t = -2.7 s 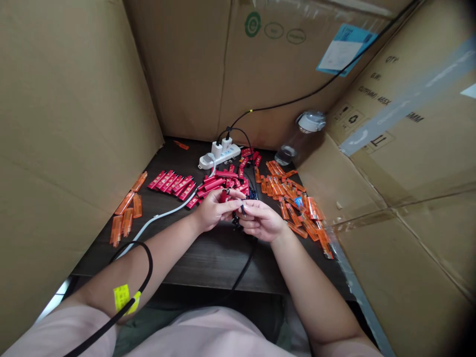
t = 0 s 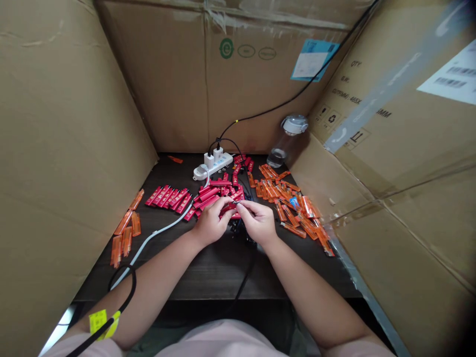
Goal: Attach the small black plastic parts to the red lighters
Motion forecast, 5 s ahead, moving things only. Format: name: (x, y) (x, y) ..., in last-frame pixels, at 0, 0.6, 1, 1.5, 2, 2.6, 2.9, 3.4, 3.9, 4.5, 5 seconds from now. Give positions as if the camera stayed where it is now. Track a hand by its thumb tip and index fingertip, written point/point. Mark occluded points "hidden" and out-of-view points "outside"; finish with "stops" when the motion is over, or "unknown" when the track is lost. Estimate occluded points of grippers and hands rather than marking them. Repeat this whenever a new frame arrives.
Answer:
small black plastic part: (235, 202) (236, 203) (238, 203) (238, 205) (239, 207) (238, 205) (238, 205) (237, 204) (237, 205) (238, 210) (256, 205)
left hand: (234, 210)/(234, 203) (238, 213)/(238, 207) (240, 213)/(239, 208) (240, 213)/(238, 208) (243, 216)/(241, 210) (243, 215)/(241, 210) (241, 214)/(239, 209) (241, 214)/(239, 209) (241, 215)/(240, 211) (239, 219)/(240, 214) (239, 213)/(235, 210)
right hand: (239, 205)/(235, 206) (240, 206)/(236, 206) (240, 208)/(238, 209) (240, 208)/(236, 208) (242, 209)/(240, 209) (244, 211)/(236, 210) (243, 211)/(237, 209) (243, 212)/(234, 208) (242, 212)/(235, 210) (243, 217)/(237, 216) (257, 206)/(254, 195)

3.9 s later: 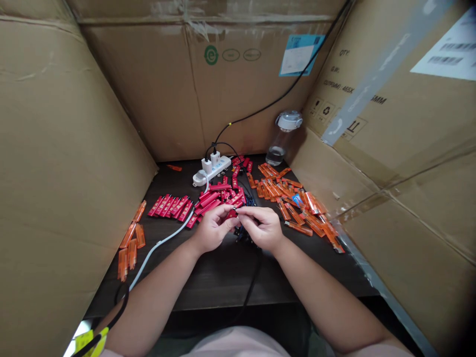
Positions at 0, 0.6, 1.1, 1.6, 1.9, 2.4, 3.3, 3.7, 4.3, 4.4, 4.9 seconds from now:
red lighter: (231, 214) (231, 218) (228, 213) (225, 210) (219, 206) (220, 207) (222, 208) (223, 209) (222, 212) (221, 212) (222, 216)
small black plastic part: (236, 209) (237, 214) (256, 206) (251, 200) (266, 193) hidden hidden hidden (236, 211) stops
left hand: (241, 219)/(240, 214) (240, 223)/(240, 217) (239, 217)/(235, 214) (236, 212)/(233, 210) (231, 206)/(229, 207) (231, 206)/(228, 205) (233, 210)/(231, 205) (235, 211)/(230, 207) (240, 213)/(234, 214) (237, 211)/(233, 213) (231, 213)/(233, 212)
right hand: (241, 215)/(234, 214) (243, 221)/(236, 220) (257, 208)/(253, 197) (252, 194)/(253, 195) (264, 188)/(266, 186) (266, 193)/(267, 186) (272, 226)/(266, 221) (273, 219)/(269, 219) (236, 217)/(229, 215) (237, 216)/(230, 214) (239, 213)/(239, 204)

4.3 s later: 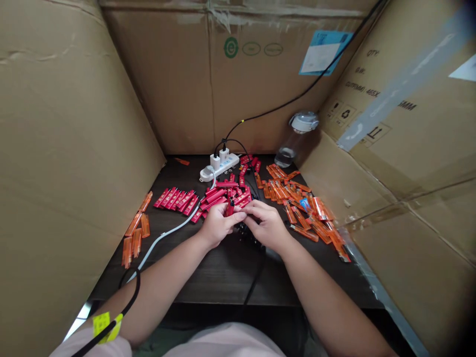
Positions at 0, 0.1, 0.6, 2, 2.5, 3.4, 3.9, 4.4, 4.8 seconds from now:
left hand: (247, 212)/(240, 212) (245, 209)/(240, 211) (238, 211)/(240, 210) (233, 212)/(236, 208) (235, 212)/(237, 210) (244, 213)/(243, 207) (238, 210)/(242, 213) (231, 200)/(230, 220) (231, 202)/(229, 221)
right hand: (243, 215)/(236, 212) (244, 215)/(237, 212) (247, 211)/(247, 203) (243, 215)/(234, 208) (240, 216)/(232, 209) (240, 220)/(237, 217) (249, 207)/(251, 207) (249, 210)/(250, 203) (249, 212)/(248, 205)

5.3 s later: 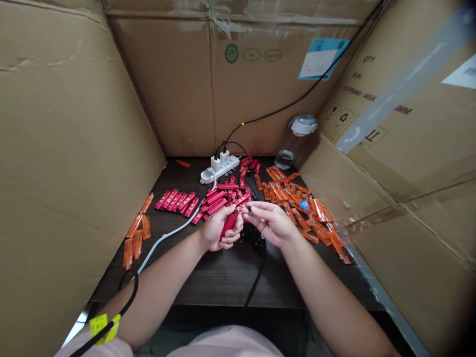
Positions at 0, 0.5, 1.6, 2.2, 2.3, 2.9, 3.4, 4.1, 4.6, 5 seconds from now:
small black plastic part: (248, 208) (249, 208) (243, 212) (243, 211) (242, 211) hidden hidden hidden (238, 217) (240, 218)
right hand: (252, 210)/(250, 204) (252, 210)/(250, 203) (245, 213)/(237, 209) (244, 214)/(235, 209) (244, 214)/(235, 209) (240, 216)/(238, 228) (240, 219)/(233, 219) (239, 221)/(230, 223) (238, 222)/(234, 216) (240, 223)/(239, 221)

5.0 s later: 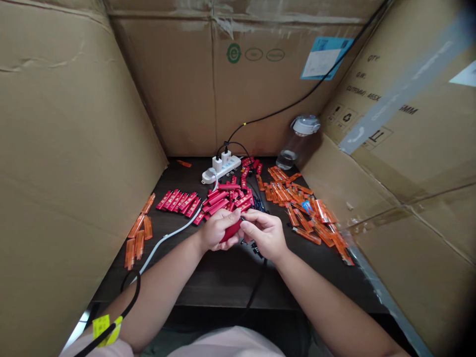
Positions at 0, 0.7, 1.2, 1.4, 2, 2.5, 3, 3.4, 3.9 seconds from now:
red lighter: (231, 230) (232, 229) (234, 226) (235, 228) (233, 223) (192, 194) hidden hidden hidden
left hand: (239, 208)/(241, 235) (238, 211)/(241, 236) (246, 234)/(243, 230) (246, 238)/(244, 230) (241, 226)/(236, 223) (195, 194)/(192, 193) (197, 194)/(196, 190) (202, 216)/(199, 215) (207, 217)/(206, 213)
right hand: (242, 224)/(241, 222) (241, 226)/(237, 226) (246, 225)/(244, 221) (245, 228)/(248, 232) (247, 219)/(250, 228) (240, 218)/(239, 219) stops

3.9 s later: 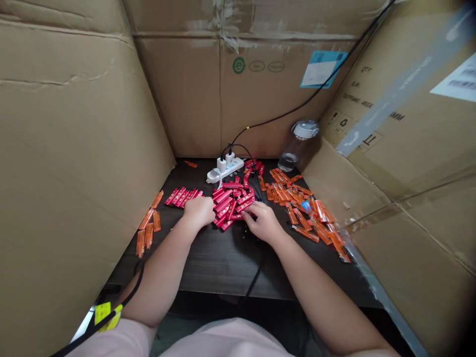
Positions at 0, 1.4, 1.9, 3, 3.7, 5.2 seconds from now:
red lighter: hidden (222, 197) (229, 202) (231, 206) (232, 201) (240, 207)
small black plastic part: hidden hidden (262, 200) (247, 207) (257, 200) (249, 205)
left hand: (211, 213)/(210, 209) (226, 199)/(226, 193) (232, 203)/(234, 196) (247, 210)/(244, 210) (237, 201)/(241, 198) (247, 210)/(247, 205)
right hand: (244, 212)/(242, 216) (268, 210)/(267, 214) (261, 199)/(262, 206) (250, 206)/(247, 205) (257, 199)/(255, 202) (251, 208)/(247, 209)

